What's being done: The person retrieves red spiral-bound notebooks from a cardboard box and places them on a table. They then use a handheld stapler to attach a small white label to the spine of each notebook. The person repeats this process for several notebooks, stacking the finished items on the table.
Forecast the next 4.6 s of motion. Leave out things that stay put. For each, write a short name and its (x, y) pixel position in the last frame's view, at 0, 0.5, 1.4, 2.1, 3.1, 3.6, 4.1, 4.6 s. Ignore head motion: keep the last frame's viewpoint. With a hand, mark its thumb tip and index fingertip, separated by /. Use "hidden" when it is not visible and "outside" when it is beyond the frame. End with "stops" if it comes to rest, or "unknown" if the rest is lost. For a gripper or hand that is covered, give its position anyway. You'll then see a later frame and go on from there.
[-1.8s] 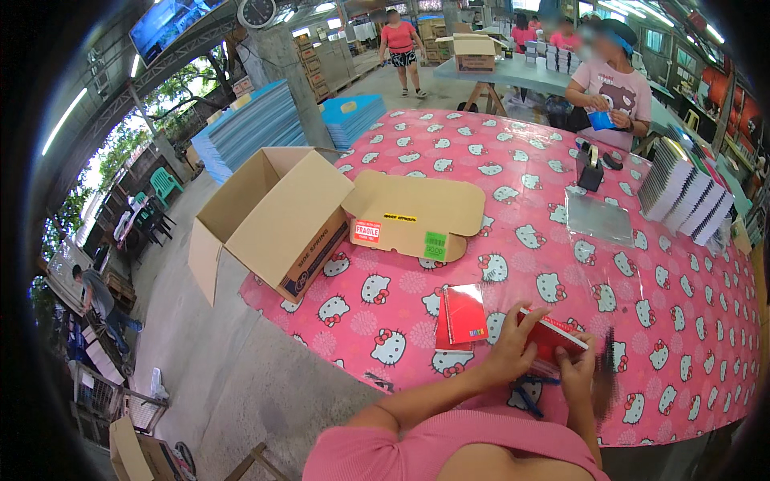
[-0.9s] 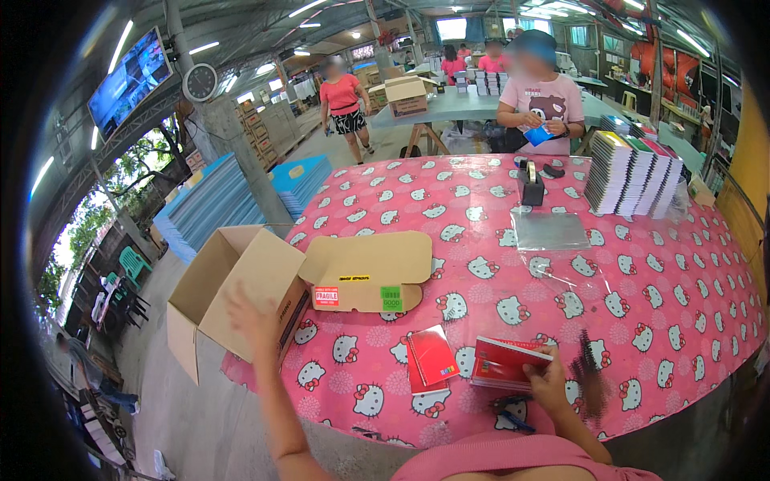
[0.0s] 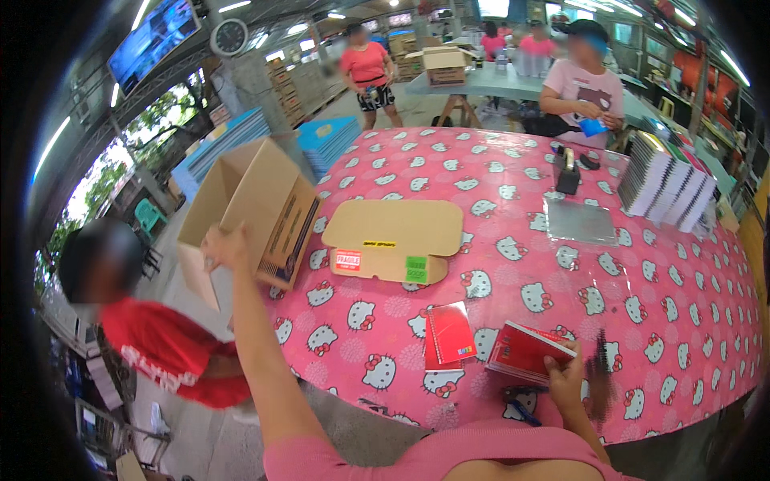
open brown cardboard box: (250, 216) (258, 167) (341, 86) (341, 86) hidden hidden hidden hidden
black spiral binding coil: hidden hidden hidden hidden (607, 336) (569, 362) hidden hidden
left hand: (242, 228)/(220, 226) (262, 179)/(244, 177) (437, 219)/(420, 186) (551, 359)/(558, 343) (552, 361)/(553, 350) (547, 362)/(550, 354) (538, 355)/(543, 348) (536, 356)/(539, 352)
right hand: (546, 359)/(557, 347) (544, 359)/(556, 347) (544, 365)/(559, 356) (602, 352)/(618, 344) (599, 350)/(604, 339) (563, 361)/(567, 355) (552, 364)/(555, 354) (554, 358)/(564, 349)

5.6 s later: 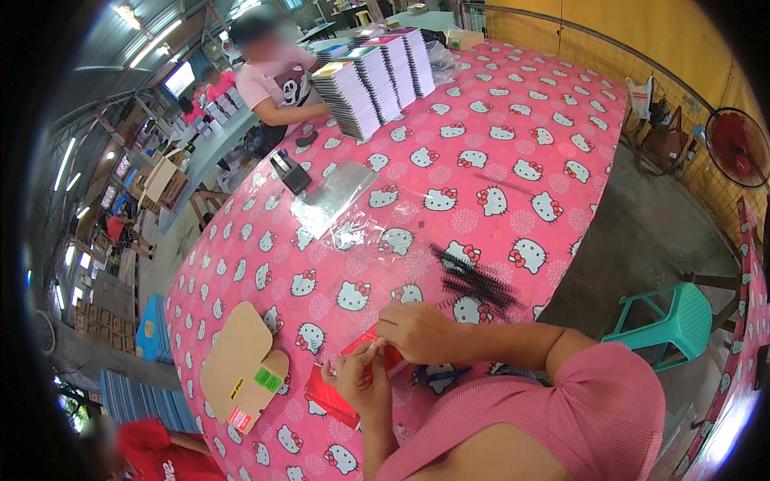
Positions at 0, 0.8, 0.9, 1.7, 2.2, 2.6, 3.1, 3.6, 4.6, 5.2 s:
black spiral binding coil: (505, 184) (480, 215) (468, 234) (380, 351) (381, 347) (374, 357) (362, 360) (350, 363) (394, 331) (409, 329)
left hand: (380, 350)/(378, 349) (386, 352)/(374, 344) (385, 355)/(373, 347) (389, 353)/(376, 348) (387, 355)/(376, 354) (387, 356)/(371, 350) (370, 357)/(357, 344) (371, 362)/(360, 352) (363, 356)/(350, 353) (361, 349)/(349, 346)
right hand: (388, 343)/(388, 336) (483, 219)/(485, 215) (471, 236)/(475, 231) (392, 349)/(390, 334) (397, 338)/(399, 327) (402, 364)/(404, 343) (391, 357)/(387, 337) (384, 351)/(382, 341) (613, 284)/(629, 230) (629, 348)/(651, 299)

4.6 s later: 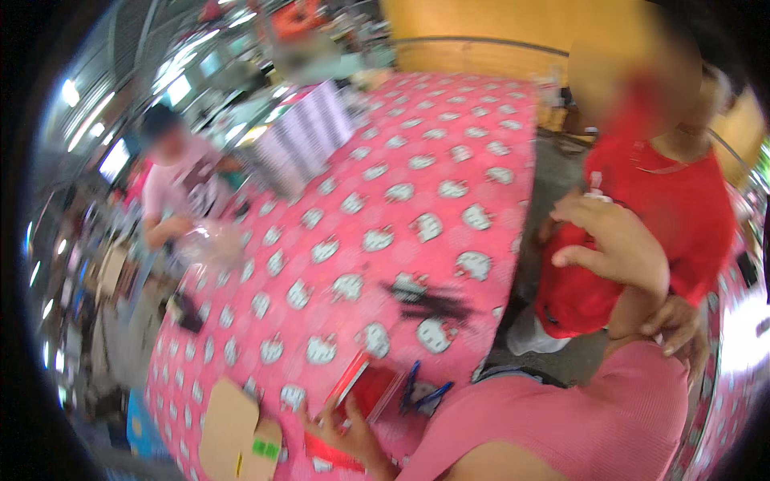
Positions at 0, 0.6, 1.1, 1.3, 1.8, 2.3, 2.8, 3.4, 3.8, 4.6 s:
small red notebook: (359, 387) (357, 381) (356, 390) (351, 393) (355, 391) (350, 399) (345, 401) (359, 386) (358, 389) (357, 392)
black spiral binding coil: (367, 358) (372, 346) (358, 374) (352, 377) (354, 378) hidden hidden (364, 365) (361, 373) (361, 375)
left hand: (349, 397)/(336, 396) (345, 391)/(333, 391) (356, 389)/(343, 389) (357, 387)/(344, 387) (355, 392)/(340, 390) (353, 394)/(335, 390) (345, 392)/(332, 388) (362, 386)/(345, 382) stops
right hand: (559, 263)/(560, 212) (596, 313)/(602, 264) (373, 388)/(360, 362) (363, 388)/(351, 371) (368, 384)/(370, 368) (370, 399)/(368, 382) (349, 389)/(344, 382) (366, 376)/(357, 368) (365, 375)/(357, 370) (360, 381)/(357, 374)

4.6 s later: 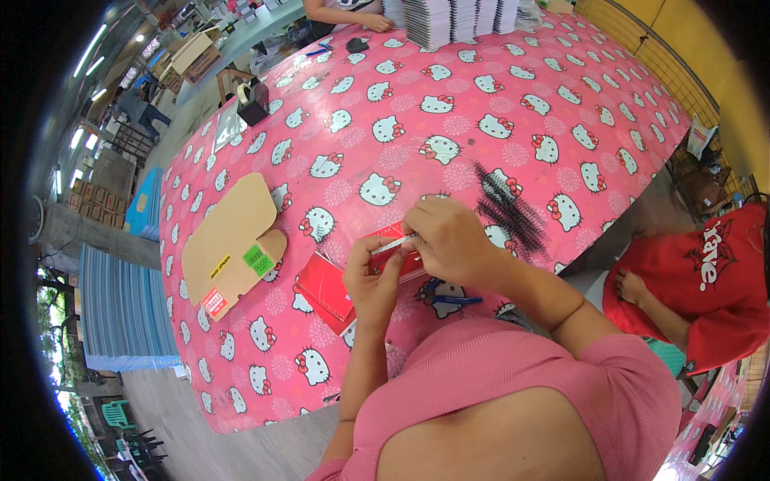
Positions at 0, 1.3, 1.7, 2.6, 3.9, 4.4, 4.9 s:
small red notebook: (396, 253) (383, 257) (375, 258) (370, 267) (384, 252) (383, 256) (397, 224)
black spiral binding coil: (411, 237) (391, 243) hidden hidden (427, 210) (426, 201) (409, 197)
left hand: (400, 251)/(388, 240) (390, 251)/(367, 236) (376, 256)/(365, 238) (357, 255)/(347, 239) (366, 248)/(352, 232) (359, 249)/(345, 234) (354, 247)/(337, 233)
right hand: (410, 242)/(413, 232) (410, 266)/(417, 245) (402, 269)/(407, 248) (367, 251)/(365, 231) (382, 233)/(382, 220) (374, 237)/(372, 225) (602, 359)/(551, 350)

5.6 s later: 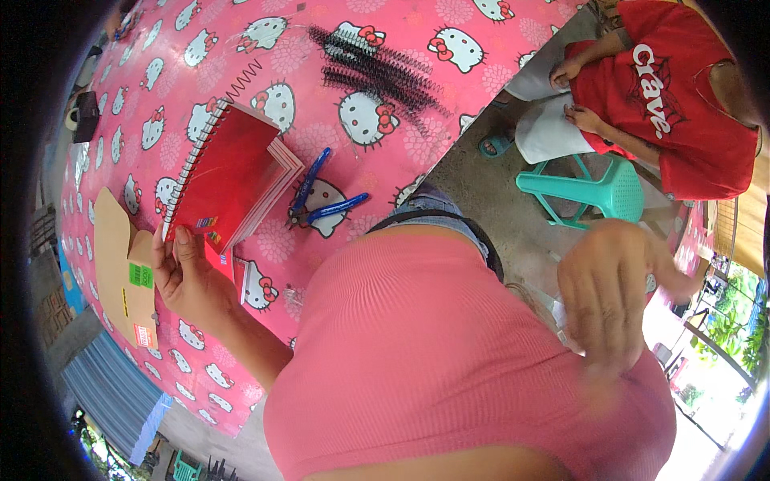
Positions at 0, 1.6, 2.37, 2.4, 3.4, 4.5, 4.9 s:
small red notebook: (219, 171) (208, 224) (217, 222) (215, 230) (224, 231) (211, 218) (224, 199)
black spiral binding coil: (211, 126) (198, 209) (210, 209) (206, 217) hidden (200, 209) (243, 177)
left hand: (180, 232)/(163, 224) (211, 224)/(190, 215) (215, 229)/(196, 221) (216, 224)/(197, 215) (199, 233)/(187, 222) (203, 225)/(191, 221) (247, 231)/(232, 233)
right hand: (687, 306)/(606, 375) (226, 236)/(188, 217) (229, 237)/(222, 207) (232, 231)/(225, 201) (208, 221)/(207, 205) (217, 229)/(199, 210) (362, 223)/(335, 197)

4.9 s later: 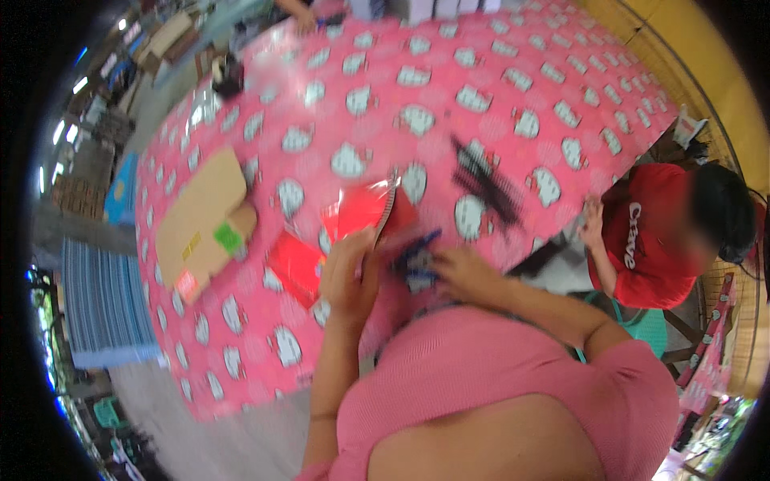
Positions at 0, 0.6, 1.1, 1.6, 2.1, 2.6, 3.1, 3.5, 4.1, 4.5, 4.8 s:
small red notebook: (367, 214) (357, 216) (358, 205) (365, 212) (382, 205) (336, 261) (321, 287) (322, 281) (321, 273) (319, 260) (288, 274)
black spiral binding coil: (389, 207) (372, 208) (372, 200) (383, 207) (413, 187) (349, 240) (335, 269) (340, 267) (336, 260) (338, 247) (300, 253)
blue-handled cutting pliers: (415, 259) (413, 266) (413, 243) (417, 263) (425, 178) (373, 197) (331, 188) (334, 188) (317, 185) (332, 187) (342, 228)
left hand: (370, 247)/(363, 239) (369, 241)/(356, 232) (365, 238)/(354, 228) (368, 242)/(367, 233) (414, 260)/(406, 234) (318, 218)/(298, 157) (302, 228)/(298, 176) (302, 226)/(300, 184) (296, 225)/(291, 185) (301, 221)/(292, 187) (263, 244)/(252, 218)
right hand: (437, 296)/(423, 266) (432, 280)/(423, 244) (427, 265)/(419, 220) (426, 249)/(412, 269) (399, 210)/(402, 184) (379, 219)/(370, 178) (364, 198)/(336, 157) (362, 198)/(360, 147) (356, 196)/(333, 143) (360, 210)/(361, 175) (376, 240)/(366, 202)

